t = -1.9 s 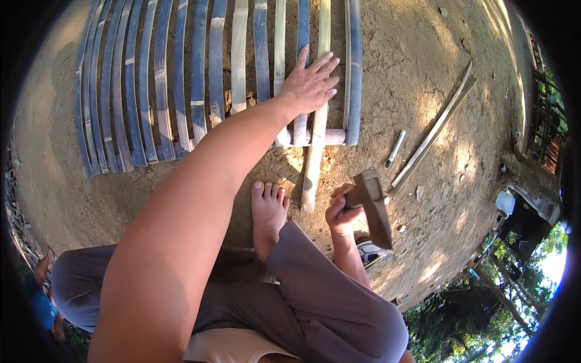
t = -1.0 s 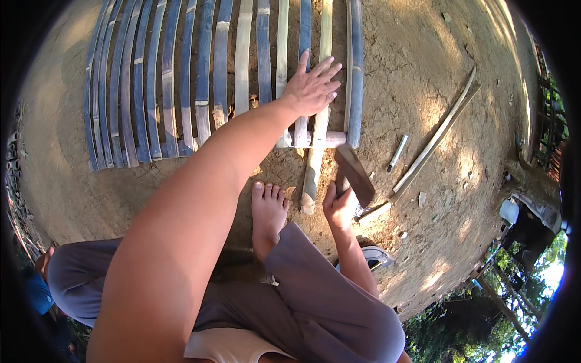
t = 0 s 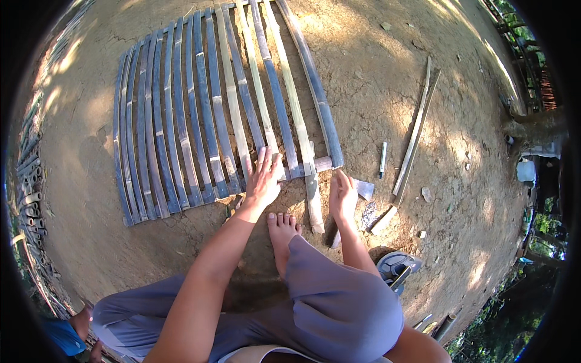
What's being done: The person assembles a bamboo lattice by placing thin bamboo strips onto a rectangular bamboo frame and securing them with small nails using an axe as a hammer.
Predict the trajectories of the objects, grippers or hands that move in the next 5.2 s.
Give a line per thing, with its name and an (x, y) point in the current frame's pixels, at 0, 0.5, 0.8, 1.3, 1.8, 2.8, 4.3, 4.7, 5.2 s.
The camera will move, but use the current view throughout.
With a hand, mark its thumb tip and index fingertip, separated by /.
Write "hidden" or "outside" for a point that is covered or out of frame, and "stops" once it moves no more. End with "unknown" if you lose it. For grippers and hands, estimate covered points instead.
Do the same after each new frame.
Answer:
left hand: (278, 184)/(278, 154) (278, 187)/(272, 160) (279, 186)/(273, 159) (278, 186)/(272, 159) (280, 188)/(261, 158) (281, 188)/(266, 158) (271, 157)/(253, 135) (271, 157)/(252, 135) (212, 151)/(196, 141)
right hand: (333, 178)/(339, 169) (291, 122)/(303, 113) (293, 121)/(304, 112) (295, 118)/(304, 112) (267, 121)/(276, 116) (265, 123)/(273, 116) (265, 125)/(272, 115) (265, 125)/(272, 115) (243, 144)/(247, 124)

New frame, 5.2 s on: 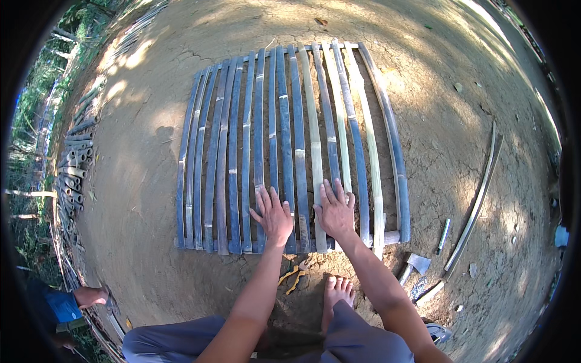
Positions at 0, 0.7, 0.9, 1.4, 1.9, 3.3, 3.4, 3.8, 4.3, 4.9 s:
left hand: (283, 203)/(269, 189) (279, 186)/(273, 191) (279, 186)/(273, 192) (279, 185)/(269, 185) (240, 187)/(232, 184) (242, 186)/(233, 184) (241, 186)/(232, 183) (218, 184)/(208, 182) (218, 184)/(209, 179) (224, 186)/(220, 183)

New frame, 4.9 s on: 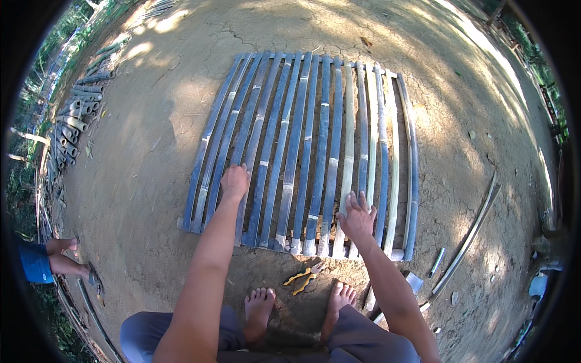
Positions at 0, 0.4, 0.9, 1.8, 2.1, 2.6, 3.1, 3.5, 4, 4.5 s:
yellow-handled pliers: (304, 277) (304, 277) (304, 277) (305, 277) (341, 294) (395, 314) hidden hidden hidden hidden
left hand: (248, 173)/(244, 170) (330, 233)/(323, 209) (334, 249)/(342, 230) (311, 287)/(299, 278) (335, 290)/(325, 286) (290, 247)/(290, 249) (258, 236)/(256, 239) (270, 230)/(272, 232) (255, 225)/(257, 224) (252, 223)/(255, 224)
right hand: (340, 214)/(350, 195) (344, 240)/(355, 218) (347, 242)/(355, 223) (335, 319)/(340, 310) (366, 301)/(364, 292) (387, 303)/(392, 299) (397, 277)/(409, 269) (404, 242)/(405, 240) (401, 248)/(402, 243) (394, 251)/(397, 245)

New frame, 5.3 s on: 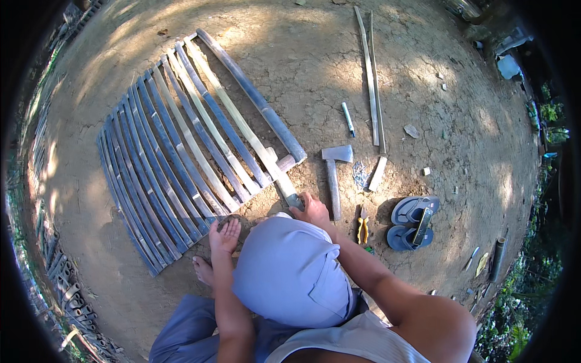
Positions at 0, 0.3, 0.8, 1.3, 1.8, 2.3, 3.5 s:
bamboo lattice panel: (186, 154) (185, 152) (184, 152) (184, 152) (186, 152) (181, 152) (111, 307)
short thick bamboo piece: (286, 186) (285, 185) (287, 182) (293, 196) (306, 191) (295, 191) (295, 191)
long pale bamboo strip: (369, 73) (369, 73) (369, 73) (369, 73) (369, 73) (364, 72) (140, 105)
left hand: (213, 220)/(225, 221) (210, 213)/(229, 211) (205, 214)/(222, 205) (207, 213)/(227, 210) (210, 212)/(230, 210) (207, 216)/(223, 215) (52, 252)/(51, 264)
right hand: (292, 209)/(302, 196) (291, 209)/(295, 202) (293, 205)/(300, 197) (301, 224)/(309, 206) (309, 221)/(320, 201) (365, 151)/(376, 144) (442, 142)/(434, 130)

